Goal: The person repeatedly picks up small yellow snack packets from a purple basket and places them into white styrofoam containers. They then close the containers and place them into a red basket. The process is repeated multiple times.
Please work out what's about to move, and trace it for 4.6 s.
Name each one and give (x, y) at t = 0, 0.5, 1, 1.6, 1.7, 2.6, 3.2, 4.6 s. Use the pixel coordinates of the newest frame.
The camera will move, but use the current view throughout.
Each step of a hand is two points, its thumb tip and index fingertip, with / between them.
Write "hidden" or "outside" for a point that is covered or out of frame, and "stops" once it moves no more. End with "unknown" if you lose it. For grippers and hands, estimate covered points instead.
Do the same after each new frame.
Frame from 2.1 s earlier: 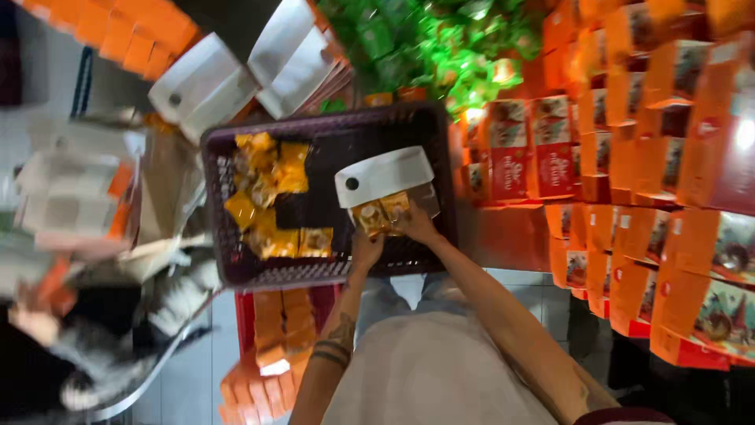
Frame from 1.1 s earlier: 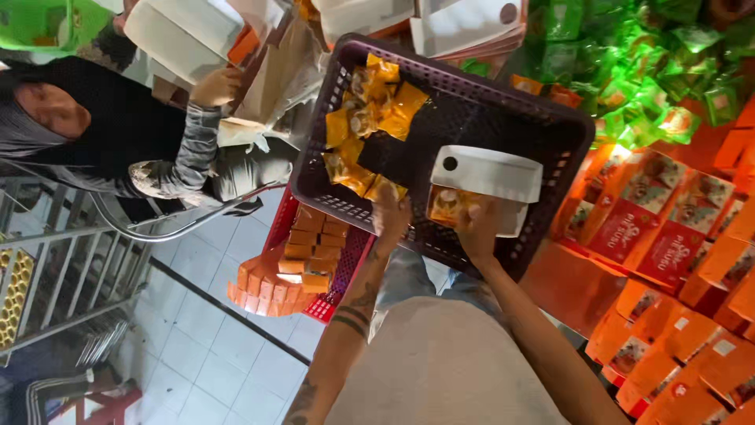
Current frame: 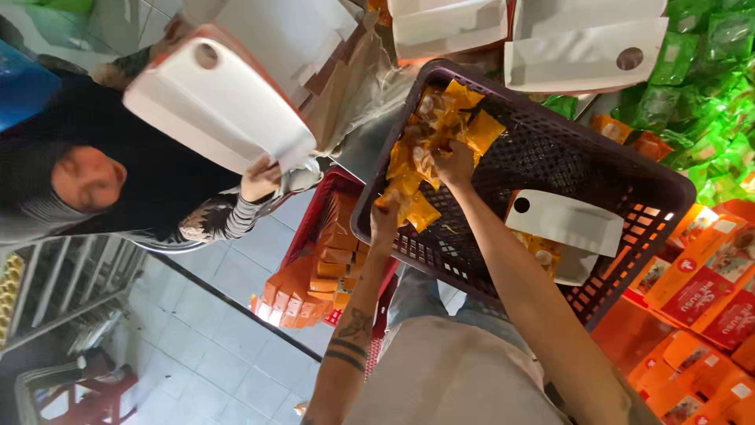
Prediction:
orange Pie Susu carton: (560, 236) (560, 236) (560, 236) (560, 236) (560, 236) (560, 236) (560, 236) (520, 210)
bunch of yellow snack packets: (432, 163) (467, 235) (545, 284) (638, 322) (641, 320) (594, 289) (566, 275) (524, 238)
yellow snack packet: hidden (503, 160) (503, 160) (503, 160) (511, 152) (531, 261) (502, 245) hidden
left hand: (401, 196)/(386, 198) (457, 195)/(462, 195) (539, 262)/(535, 260) (525, 189)/(499, 188) (538, 172)/(489, 161) (566, 264)/(590, 256) (533, 277)/(558, 251) (501, 239)/(502, 213)
right hand: (425, 147)/(435, 150) (482, 229)/(485, 235) (557, 272)/(561, 261) (636, 315)/(619, 312) (651, 316)/(633, 312) (597, 291)/(590, 280) (592, 268)/(595, 270) (518, 249)/(542, 240)

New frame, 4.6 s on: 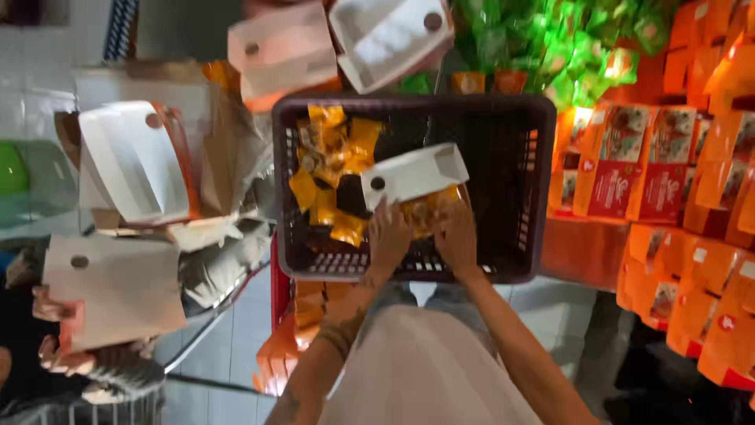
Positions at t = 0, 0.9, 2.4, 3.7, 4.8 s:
orange Pie Susu carton: (416, 189) (418, 203) (640, 132) (632, 134) (632, 134)
orange Pie Susu carton: (389, 38) (389, 38) (389, 38) (380, 17) (444, 199)
left hand: (413, 222)/(400, 199) (384, 228)/(392, 206) (492, 254)/(462, 218) (477, 11)/(462, 11) (417, 170)/(402, 164)
right hand: (433, 223)/(446, 205) (470, 221)/(459, 193) (623, 171)/(637, 125) (489, 244)/(510, 215) (531, 245)/(533, 212)

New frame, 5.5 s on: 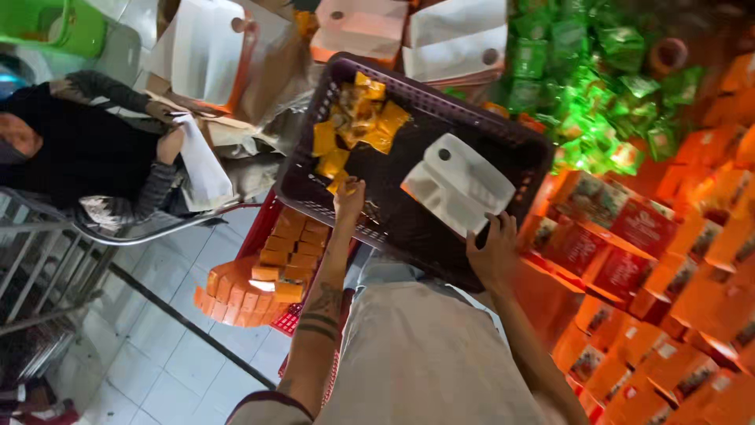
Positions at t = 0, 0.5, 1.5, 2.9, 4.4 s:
orange Pie Susu carton: (460, 187) (460, 187) (460, 187) (463, 206) (458, 201)
bunch of yellow snack packets: hidden (341, 123) (340, 161) (446, 220) hidden
bunch of yellow snack packets: hidden hidden hidden (329, 165) (305, 163)
left hand: (369, 183)/(358, 179) (360, 149)/(346, 127) (338, 160)/(345, 166) (428, 218)/(410, 209) (281, 163)/(312, 159)
right hand: (468, 241)/(486, 222) (373, 155)/(377, 150) (362, 139)/(365, 124) (443, 212)/(456, 211) (317, 143)/(330, 131)

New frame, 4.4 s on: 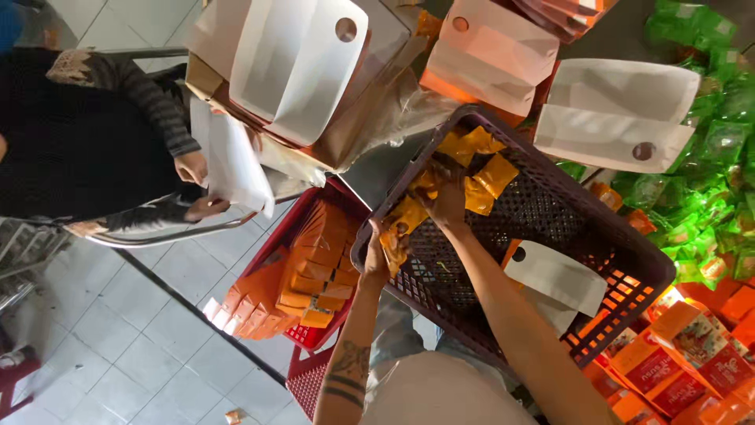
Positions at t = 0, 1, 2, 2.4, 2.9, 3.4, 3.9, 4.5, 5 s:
bunch of yellow snack packets: (401, 227) (473, 286) (527, 321) (517, 313) (513, 298) (513, 298) (513, 298) hidden hidden
yellow snack packets: (432, 183) (537, 294) (575, 347) (551, 332) (551, 328) hidden hidden hidden hidden
bunch of yellow snack packets: (481, 141) (481, 141) (481, 141) (481, 141) (481, 141) (481, 147) (448, 206) (510, 275) (574, 351)
yellow snack packets: (488, 183) (488, 183) (488, 183) (488, 183) (488, 183) (483, 189) (493, 192) (517, 273) (645, 360)
left hand: (371, 220)/(403, 214) (448, 259)/(477, 266) (542, 327)/(514, 305) (534, 335)/(498, 300) (454, 228)/(431, 203) (498, 142)/(477, 123) (435, 178)/(457, 185) (501, 259)/(527, 263) (585, 352)/(601, 345)
right hand: (411, 193)/(428, 179) (526, 308)/(539, 296) (563, 339)/(574, 325) (544, 333)/(571, 319) (501, 237)/(523, 210) (472, 204)/(490, 170) (477, 211)/(479, 185) (547, 283)/(552, 269) (690, 399)/(683, 376)

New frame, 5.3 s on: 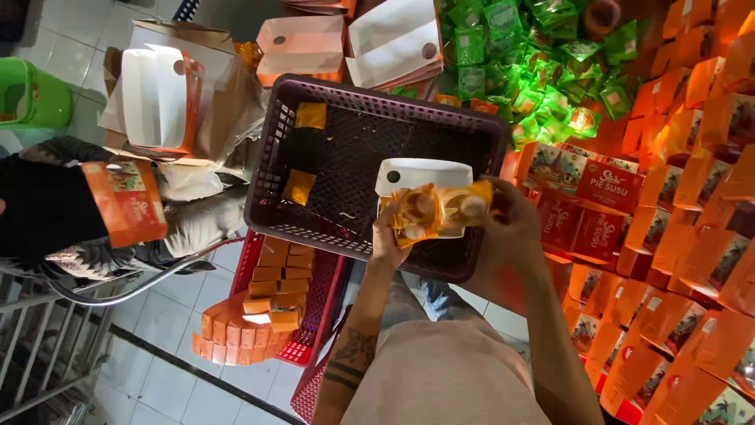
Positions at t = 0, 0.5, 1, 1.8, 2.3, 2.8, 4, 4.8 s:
orange Pie Susu carton: (425, 194) (425, 194) (425, 194) (425, 194) (425, 194) (425, 194) (404, 179) (401, 176)
bunch of yellow snack packets: (415, 213) (424, 221) (403, 218) (396, 196) (390, 196) (394, 211) (402, 197) (395, 199)
yellow snack packets: (465, 205) (439, 209) (420, 215) (428, 194) (434, 181) hidden (435, 204) (427, 204)
left hand: (400, 203)/(412, 197) (426, 221)/(425, 216) (370, 197)/(401, 198) (396, 193)/(408, 208) (393, 174)/(406, 188) (399, 186)/(411, 208) (365, 169)/(359, 149) (392, 229)/(400, 194)
right hand: (474, 215)/(486, 184) (450, 200)/(458, 197) (416, 200)/(420, 196) (375, 237)/(394, 190) (435, 158)/(429, 163) (368, 247)/(398, 186) (422, 195)/(440, 205) (418, 190)/(439, 187)

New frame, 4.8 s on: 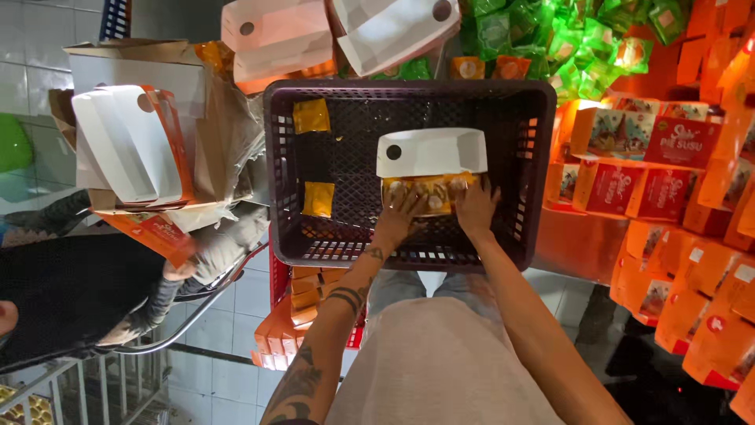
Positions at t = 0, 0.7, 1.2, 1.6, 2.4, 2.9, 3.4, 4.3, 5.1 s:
orange Pie Susu carton: (433, 170) (433, 170) (432, 168) (427, 181) (454, 196) (641, 198) (630, 197) stops
orange Pie Susu carton: (395, 28) (395, 28) (395, 28) (395, 28) (395, 28) (395, 28) (395, 28) (395, 28) outside
left hand: (432, 228)/(436, 191) (422, 224)/(422, 192) (382, 169)/(391, 137) (404, 210)/(397, 174) (430, 221)/(427, 178) (502, 261)/(481, 227) (468, 289)/(452, 258) (447, 98)/(436, 67) (399, 24)/outside
right hand: (455, 181)/(476, 171) (444, 207)/(469, 178) (484, 161)/(486, 123) (454, 217)/(468, 176) (448, 220)/(446, 179) (619, 230)/(655, 183) (494, 262)/(498, 234) (500, 252)/(500, 234) (499, 253)/(497, 242)

